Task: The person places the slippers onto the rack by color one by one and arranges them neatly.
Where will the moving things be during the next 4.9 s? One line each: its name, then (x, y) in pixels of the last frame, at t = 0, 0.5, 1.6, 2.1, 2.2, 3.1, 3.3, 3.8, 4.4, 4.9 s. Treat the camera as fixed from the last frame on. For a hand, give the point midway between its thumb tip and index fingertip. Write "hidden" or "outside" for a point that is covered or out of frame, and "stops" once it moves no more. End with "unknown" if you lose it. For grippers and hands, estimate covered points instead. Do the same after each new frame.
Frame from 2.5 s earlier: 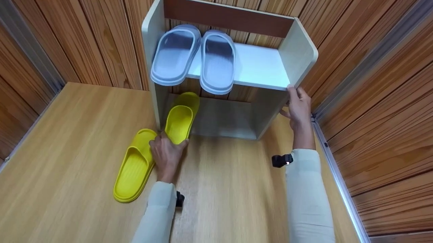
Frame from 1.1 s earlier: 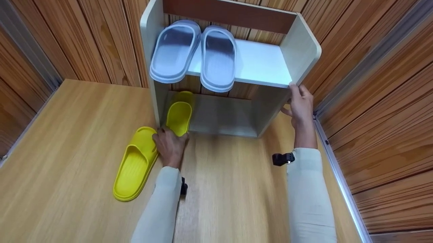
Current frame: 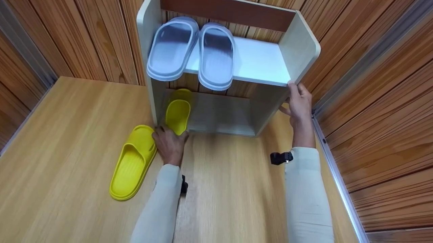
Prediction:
left hand: (180, 130) (180, 128) (182, 122) (168, 129) (162, 131) (136, 155) (134, 158) (129, 164) (134, 172) (135, 170)

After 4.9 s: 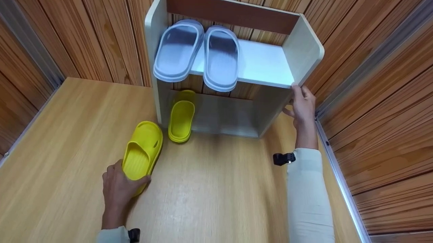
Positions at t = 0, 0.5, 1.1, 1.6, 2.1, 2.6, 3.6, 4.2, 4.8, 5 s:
yellow slipper: (141, 156) (146, 153) (152, 152) (173, 146) (181, 138) (188, 132) (197, 123) (202, 115) (205, 112) (206, 112)
left hand: (140, 169) (143, 166) (151, 166) (169, 162) (174, 154) (183, 148) (193, 137) (200, 127) (203, 124) (205, 124)

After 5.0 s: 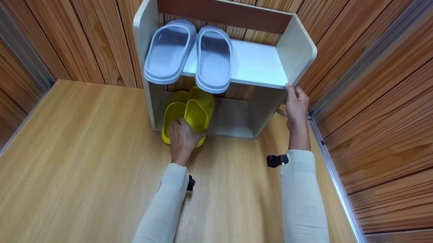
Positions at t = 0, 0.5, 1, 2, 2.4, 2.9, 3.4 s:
left hand: (199, 126) (204, 125) (206, 124) (206, 125) (205, 122) (206, 119) (212, 115)

